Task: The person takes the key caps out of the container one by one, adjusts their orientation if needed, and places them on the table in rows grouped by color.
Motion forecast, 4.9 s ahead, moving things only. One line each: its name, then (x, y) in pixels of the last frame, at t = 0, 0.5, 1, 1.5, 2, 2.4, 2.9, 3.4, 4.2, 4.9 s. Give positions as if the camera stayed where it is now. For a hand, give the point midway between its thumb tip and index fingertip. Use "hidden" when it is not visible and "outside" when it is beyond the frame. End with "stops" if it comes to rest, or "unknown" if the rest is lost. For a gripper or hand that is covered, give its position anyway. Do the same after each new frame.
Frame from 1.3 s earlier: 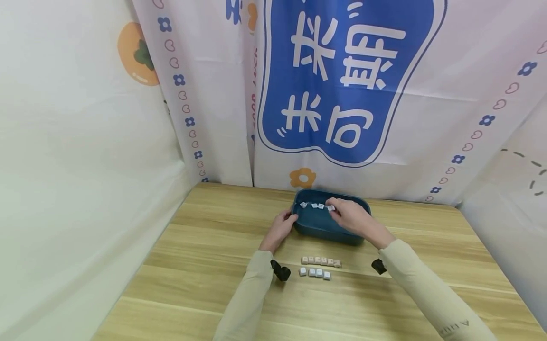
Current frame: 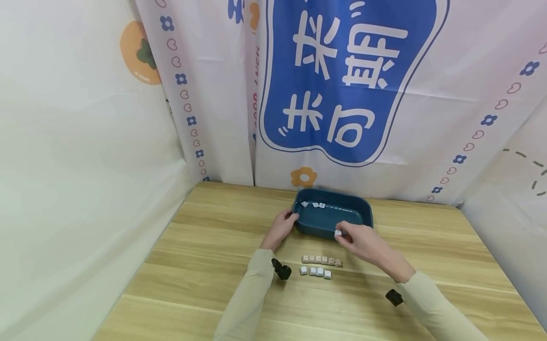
white keycap: (338, 233) (337, 248) (337, 264) (334, 273) stops
right hand: (327, 235) (327, 250) (328, 265) (326, 275) (325, 275) (324, 273) (324, 253) (323, 231) (318, 217) (320, 212)

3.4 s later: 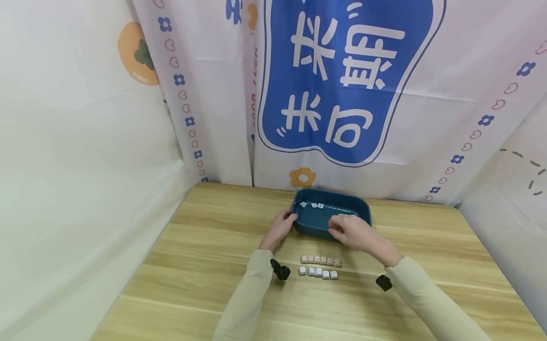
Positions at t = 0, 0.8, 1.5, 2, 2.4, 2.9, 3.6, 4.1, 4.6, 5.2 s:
white keycap: (320, 206) (320, 206) (320, 206) (320, 206) (320, 206) (321, 206) (326, 207) (327, 209) (332, 212) (339, 227)
right hand: (322, 231) (317, 217) (318, 212) (317, 209) (312, 208) (315, 211) (315, 207) (315, 210) (320, 213) (327, 228)

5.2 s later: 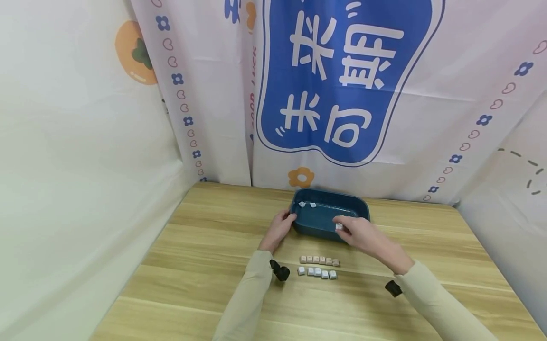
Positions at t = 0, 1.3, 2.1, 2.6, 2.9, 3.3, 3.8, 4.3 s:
white keycap: (338, 226) (341, 266) (339, 273) stops
right hand: (326, 227) (330, 267) (329, 274) (330, 257) (328, 239) (321, 223) (317, 212) (313, 207)

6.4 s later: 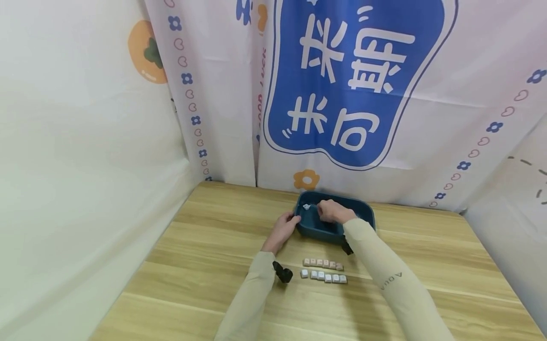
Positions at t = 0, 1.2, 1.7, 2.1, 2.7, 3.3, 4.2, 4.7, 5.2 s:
white keycap: (320, 209) (350, 214) (351, 228) (351, 242) (354, 269) (351, 275) (350, 278) stops
right hand: (314, 217) (339, 218) (340, 230) (341, 242) (343, 268) (341, 275) (341, 279) (340, 267) (341, 239)

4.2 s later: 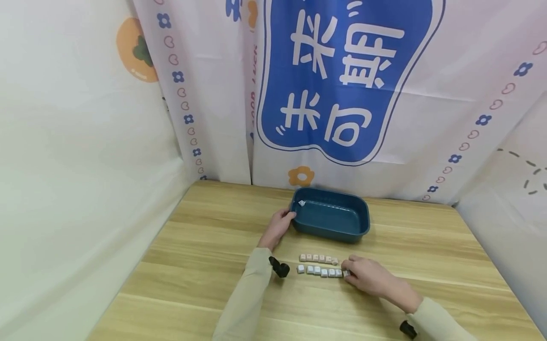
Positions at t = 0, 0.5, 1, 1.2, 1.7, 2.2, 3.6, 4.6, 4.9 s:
pale pink keycap: hidden hidden hidden hidden hidden hidden (330, 228) (335, 213) (336, 223)
right hand: (336, 274) (335, 262) (335, 234) (333, 227) (326, 222) (324, 230) (323, 228) (324, 214) (326, 225)

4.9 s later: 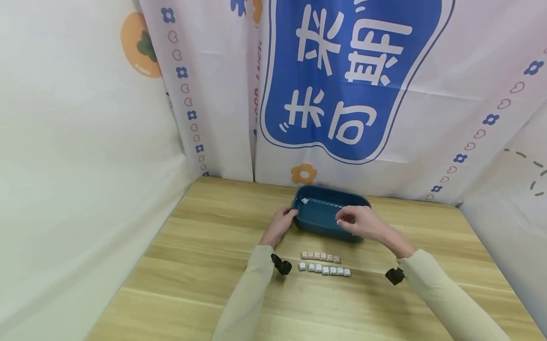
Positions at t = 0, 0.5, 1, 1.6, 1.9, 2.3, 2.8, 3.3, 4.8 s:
pale pink keycap: (339, 222) (344, 243) (344, 259) stops
right hand: (329, 223) (334, 242) (336, 259) (335, 261) (335, 261) (335, 244) (329, 228) (322, 222) (309, 225)

